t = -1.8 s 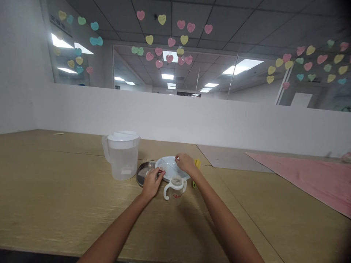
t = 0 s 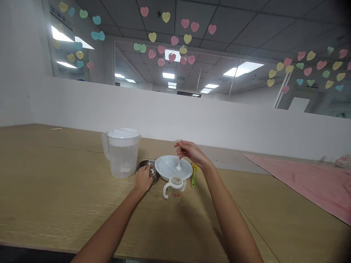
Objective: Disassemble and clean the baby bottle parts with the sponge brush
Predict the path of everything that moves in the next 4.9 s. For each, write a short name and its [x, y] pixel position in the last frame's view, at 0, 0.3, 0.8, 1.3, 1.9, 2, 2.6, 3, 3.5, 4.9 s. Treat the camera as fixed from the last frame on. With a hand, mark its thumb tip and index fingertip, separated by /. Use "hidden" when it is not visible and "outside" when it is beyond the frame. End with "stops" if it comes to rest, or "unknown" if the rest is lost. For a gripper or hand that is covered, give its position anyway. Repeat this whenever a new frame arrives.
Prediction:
white screw collar ring: [151, 172] [151, 170] [150, 161] [161, 162] [158, 163] stops
clear silicone nipple: hidden hidden hidden [159, 159] [159, 166] [159, 166] [157, 167] [159, 167] hidden hidden
weighted bottle straw: [179, 158] [176, 166] [173, 180] [172, 184] stops
left hand: [150, 173]/[152, 167] [150, 173]/[151, 164] [151, 162]/[148, 159] [161, 170]/[159, 164] [157, 165]/[157, 161] [156, 165]/[156, 162] [155, 166]/[157, 163] [156, 164]/[158, 162] [157, 167]/[155, 168] [157, 166]/[157, 163]
right hand: [179, 142]/[175, 148] [172, 156]/[170, 160] [176, 176]/[173, 173] [164, 162]/[161, 160] [161, 164]/[159, 159] [159, 164]/[158, 160] [161, 160]/[158, 162] [160, 163]/[157, 163] [158, 169]/[154, 164] [157, 166]/[156, 162]

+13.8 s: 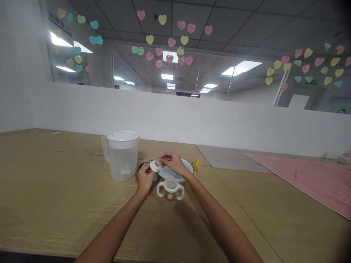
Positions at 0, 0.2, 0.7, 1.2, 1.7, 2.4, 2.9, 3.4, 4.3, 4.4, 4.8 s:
white screw collar ring: [155, 167] [155, 167] [155, 166] [155, 166] [156, 166] [155, 166] [156, 166] [156, 167] [156, 166] [156, 166] [170, 166]
clear silicone nipple: [157, 163] [158, 162] [158, 162] [158, 162] [158, 163] [159, 162] [159, 162] [159, 163] [159, 162] [159, 162] [171, 160]
left hand: [156, 168]/[157, 164] [157, 168]/[158, 165] [154, 168]/[155, 168] [156, 168]/[157, 165] [157, 168]/[158, 166] [152, 169]/[155, 171] [157, 168]/[158, 165] [157, 169]/[158, 166] [154, 168]/[156, 169] [156, 168]/[157, 168] [157, 169]/[156, 181]
right hand: [159, 160]/[159, 160] [159, 160]/[160, 160] [161, 159]/[160, 160] [160, 159]/[160, 160] [161, 160]/[160, 160] [162, 161]/[160, 162] [161, 159]/[161, 160] [161, 159]/[161, 161] [162, 159]/[161, 161] [162, 159]/[161, 160] [170, 157]/[169, 155]

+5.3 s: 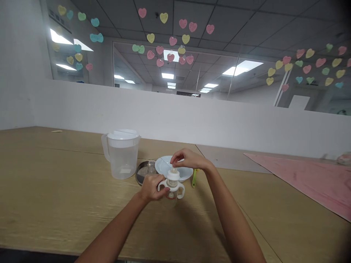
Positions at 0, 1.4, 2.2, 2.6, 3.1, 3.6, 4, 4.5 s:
right hand: [174, 166]/[171, 166] [174, 171]/[168, 170] [171, 179]/[168, 167] [178, 181]/[164, 174] [163, 174]/[170, 175] [170, 182]/[165, 167] [167, 179]/[167, 168] [166, 176]/[169, 174]

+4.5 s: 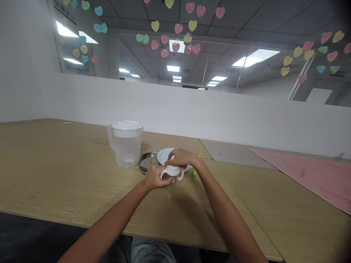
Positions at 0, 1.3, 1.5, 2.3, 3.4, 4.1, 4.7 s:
clear bottle cap: [154, 159] [154, 159] [154, 159] hidden hidden [151, 158] [150, 152]
left hand: [171, 177]/[165, 177] [172, 177]/[168, 175] [170, 176]/[168, 174] [154, 161]/[156, 154] [158, 162]/[155, 166] [154, 160]/[151, 157] [147, 151]/[143, 146]
right hand: [167, 165]/[170, 164] [171, 166]/[174, 167] [169, 166]/[177, 169] [177, 169]/[181, 177] [179, 169]/[178, 176] stops

